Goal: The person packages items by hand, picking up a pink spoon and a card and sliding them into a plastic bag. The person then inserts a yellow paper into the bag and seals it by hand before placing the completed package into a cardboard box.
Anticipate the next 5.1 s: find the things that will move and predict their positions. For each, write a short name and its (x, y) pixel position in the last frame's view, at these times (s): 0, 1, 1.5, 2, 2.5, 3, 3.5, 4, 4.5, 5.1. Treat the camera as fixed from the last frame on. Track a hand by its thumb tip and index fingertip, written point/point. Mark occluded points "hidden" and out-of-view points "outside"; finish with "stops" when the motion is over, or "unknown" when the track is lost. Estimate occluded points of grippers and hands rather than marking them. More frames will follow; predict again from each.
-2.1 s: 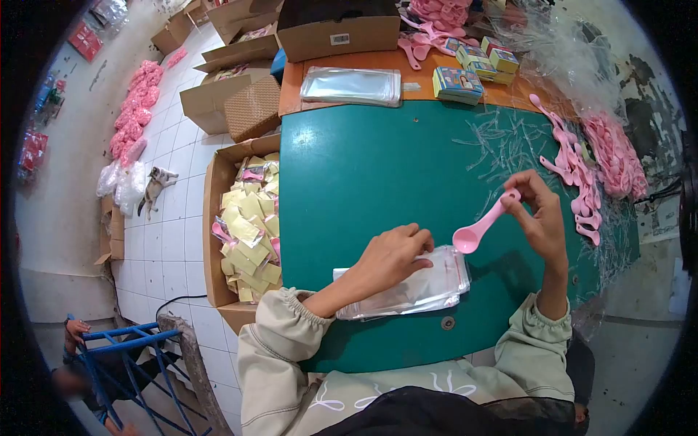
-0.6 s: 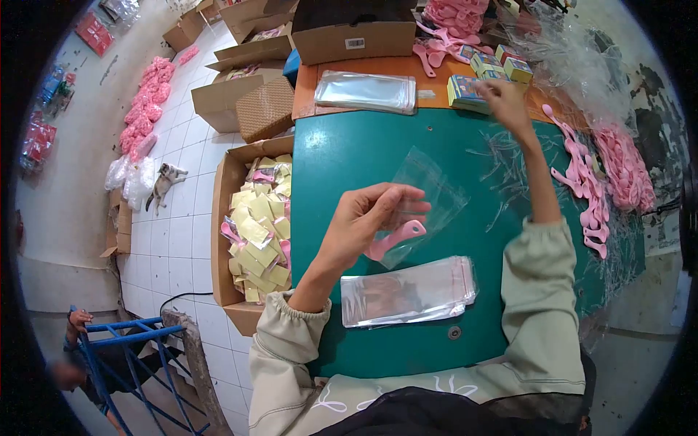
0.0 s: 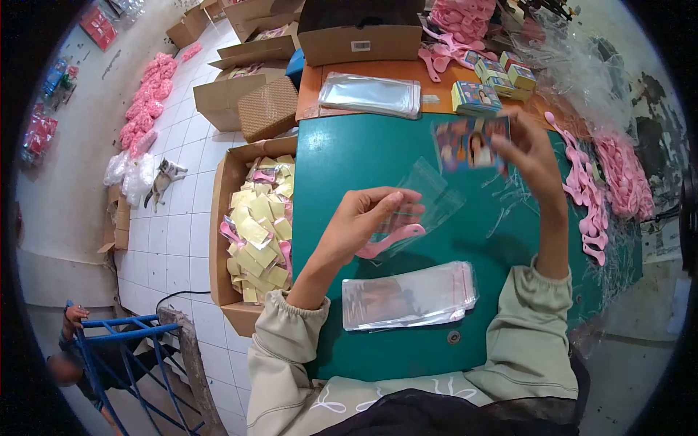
pink plastic spoon: (389, 240) (407, 242) (411, 247) (427, 212) (418, 207) (417, 210) (415, 213) (425, 208) (425, 210) (425, 214)
clear plastic bag: (417, 207) (434, 224) (431, 230) (441, 204) (405, 199) (403, 194) (405, 202) (413, 201) (407, 187) (407, 190)
picture card with yellow back: (472, 144) (448, 220) (431, 220) (423, 197) (402, 175) (403, 179) (403, 182) (411, 179) stops
left hand: (401, 192)/(415, 200) (417, 213)/(423, 209) (409, 234)/(410, 194) (389, 218)/(394, 190) (387, 212)/(375, 187) (386, 227)/(372, 193) (392, 228)/(394, 203) (396, 232)/(405, 215) (397, 226)/(394, 222) (396, 217)/(388, 209)
right hand: (494, 137)/(490, 125) (467, 215)/(470, 201) (451, 217)/(465, 212) (453, 197)/(458, 197) (428, 230)/(416, 206) (403, 251)/(405, 237) (513, 192)/(515, 191) (431, 220)/(434, 206) (431, 210)/(430, 213) (433, 205)/(433, 198)

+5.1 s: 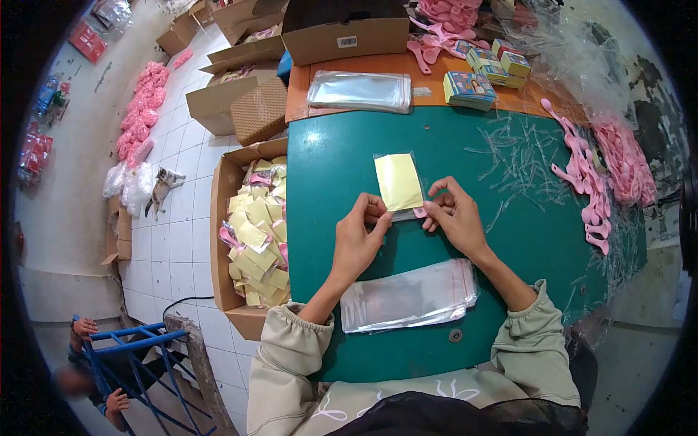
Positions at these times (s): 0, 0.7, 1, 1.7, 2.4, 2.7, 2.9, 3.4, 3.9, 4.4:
pink plastic spoon: (420, 211) (306, 224) hidden hidden hidden hidden hidden hidden hidden hidden
clear plastic bag: (400, 187) (284, 200) hidden hidden hidden hidden hidden hidden hidden hidden
picture card with yellow back: (399, 181) (281, 196) hidden hidden hidden hidden hidden hidden hidden hidden
pink plastic spoon: (552, 112) (552, 112) (554, 112) (551, 121) (555, 103) (505, 129) (445, 219) (381, 197) (439, 212) (454, 227)
left hand: (391, 216)/(381, 208) (275, 236)/(264, 210) (228, 267)/(219, 257) (247, 221)/(241, 199) (250, 230)/(247, 213) (312, 209)/(307, 171) (408, 218)/(424, 185) (353, 204)/(362, 199) (409, 225)/(407, 214) (430, 239)/(425, 226)
right hand: (428, 202)/(427, 194) (527, 115)/(524, 112) (565, 119)/(564, 119) (597, 130)/(600, 127) (562, 117)/(566, 115) (529, 145)/(521, 149) (481, 224)/(475, 219) (570, 135)/(569, 121) (592, 184)/(563, 161) (484, 220)/(482, 189)

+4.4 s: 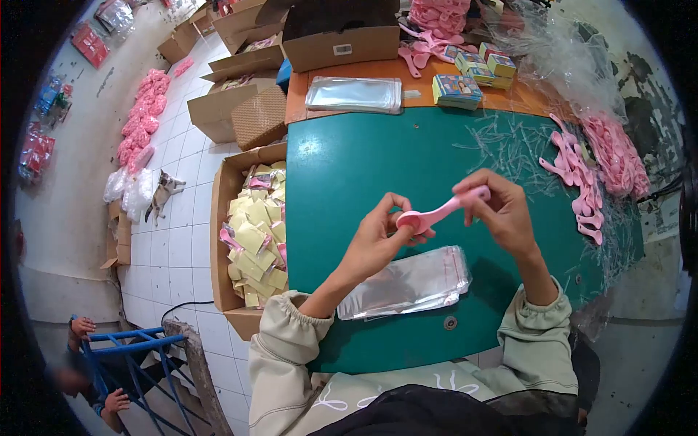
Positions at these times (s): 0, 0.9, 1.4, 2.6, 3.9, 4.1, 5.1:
pink plastic spoon: (442, 211) (455, 249) (455, 197) (393, 216) (399, 239) (398, 240) (417, 189)
clear plastic bag: (406, 282) (408, 265) (402, 231) (408, 181) (413, 223) (414, 223) (399, 180)
picture card with yellow back: (458, 87) (458, 87) (458, 87) (456, 86) (417, 207) (417, 208) (392, 164)
left hand: (419, 222)/(413, 211) (408, 237)/(402, 236) (403, 229)/(396, 209) (388, 167)/(409, 173) (411, 210)/(412, 189) (404, 213)/(404, 188) (372, 195)/(366, 176)
right hand: (467, 199)/(463, 172) (459, 236)/(467, 226) (476, 172)/(485, 163) (464, 72)/(471, 79) (427, 217)/(433, 203) (430, 215)/(437, 202) (418, 202)/(413, 180)

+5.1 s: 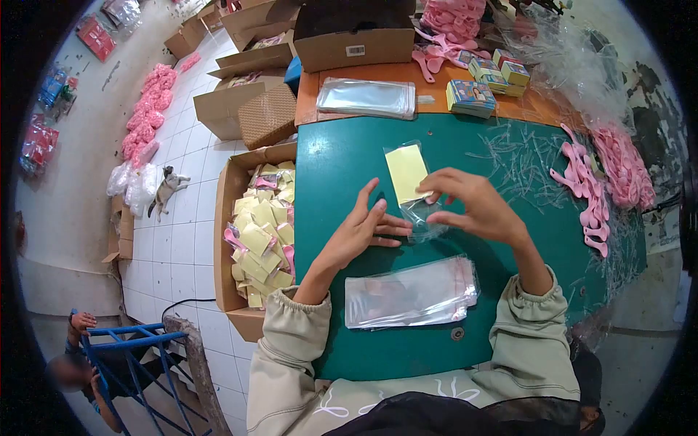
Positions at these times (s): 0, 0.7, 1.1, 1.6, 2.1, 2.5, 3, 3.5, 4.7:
pink plastic spoon: (431, 199) (429, 202) (424, 207) (417, 214) (419, 204) (422, 212) (423, 213) (376, 219) hidden
clear plastic bag: (414, 191) (412, 188) (408, 191) (404, 198) (405, 196) (401, 186) (401, 189) (358, 197) hidden
picture card with yellow back: (408, 173) (408, 176) (406, 184) (400, 183) (401, 177) (401, 182) (400, 184) (356, 192) hidden
pink plastic spoon: (562, 180) (562, 180) (562, 180) (562, 180) (562, 180) (562, 180) (562, 180) (562, 180) (473, 241)
left hand: (386, 204)/(379, 183) (398, 225)/(382, 188) (397, 225)/(380, 182) (397, 223)/(396, 200) (394, 217)/(402, 209) (396, 221)/(391, 217) (396, 217)/(386, 206) (344, 230)/(335, 197) (428, 261)/(424, 255)
right hand: (433, 214)/(429, 191) (415, 246)/(418, 234) (410, 251)/(412, 243) (513, 190)/(512, 184) (426, 219)/(429, 204) (425, 212)/(427, 211) (426, 201)/(433, 197) (475, 190)/(469, 179) (485, 219)/(485, 203)

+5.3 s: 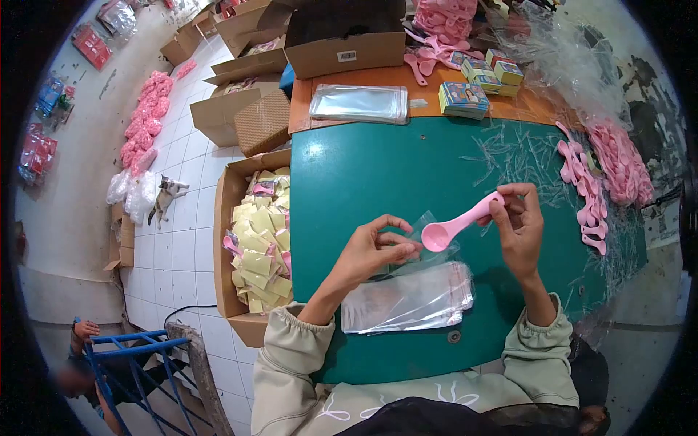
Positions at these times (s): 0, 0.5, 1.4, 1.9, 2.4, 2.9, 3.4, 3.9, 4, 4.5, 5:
pink plastic spoon: (462, 221) (436, 252) (423, 264) (396, 249) (407, 257) (355, 240) (391, 242) (363, 217) (365, 217) (368, 215) (386, 221)
clear plastic bag: (414, 246) (428, 244) (417, 250) (409, 221) (425, 238) (418, 247) (407, 243) (369, 227) (371, 227) (377, 224) (404, 225)
left hand: (413, 247)/(410, 233) (420, 246)/(431, 249) (395, 242)/(418, 246) (399, 220)/(409, 220) (412, 233)/(416, 225) (422, 246)/(422, 227) (403, 238)/(388, 218) (330, 194)/(371, 179) (334, 197)/(371, 177) (343, 200)/(375, 179) (342, 198)/(373, 181)
right hand: (492, 203)/(498, 191) (463, 231)/(466, 218) (543, 184)/(542, 181) (489, 201)/(483, 194) (452, 233)/(441, 226) (439, 259)/(431, 250) (433, 244)/(436, 235) (431, 255)/(416, 243) (431, 252)/(414, 240) (421, 250)/(407, 236) (456, 239)/(458, 230)

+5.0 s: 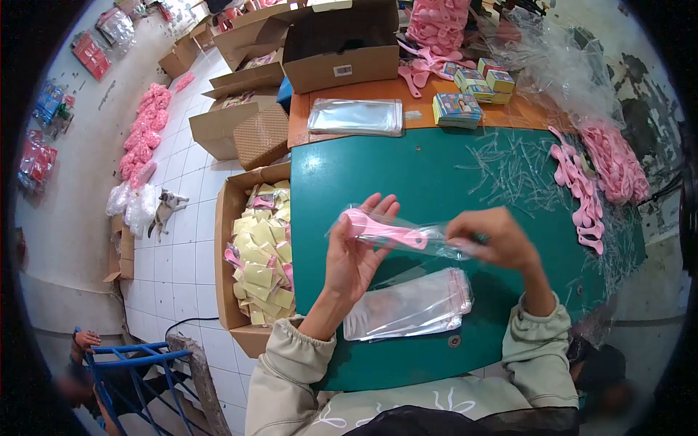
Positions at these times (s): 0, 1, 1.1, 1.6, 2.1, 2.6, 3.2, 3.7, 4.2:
pink plastic spoon: (384, 230) (346, 248) (352, 251) (352, 251) (356, 259) (366, 252) (374, 253) (373, 261) (383, 273)
clear plastic bag: (401, 233) (368, 247) (358, 255) (358, 255) (378, 264) (380, 220) (393, 231) (410, 239) (405, 260)
picture card with yellow back: (457, 106) (457, 106) (457, 106) (457, 106) (457, 106) (457, 105) (440, 190) (438, 220) (419, 246)
left hand: (342, 209)/(371, 192) (316, 260)/(295, 237) (312, 263)/(293, 238) (342, 277)/(350, 251) (357, 264)/(359, 247) (366, 212)/(383, 219) (389, 215)/(403, 225) (399, 229)/(405, 232) (414, 247)/(420, 222)
right hand: (452, 245)/(453, 236) (548, 117)/(539, 114) (547, 137)/(543, 133) (533, 224)/(538, 215) (540, 162)/(540, 154) (467, 97)/(483, 101) (458, 181)/(459, 171) (454, 210)/(457, 198) (429, 250)/(439, 228)

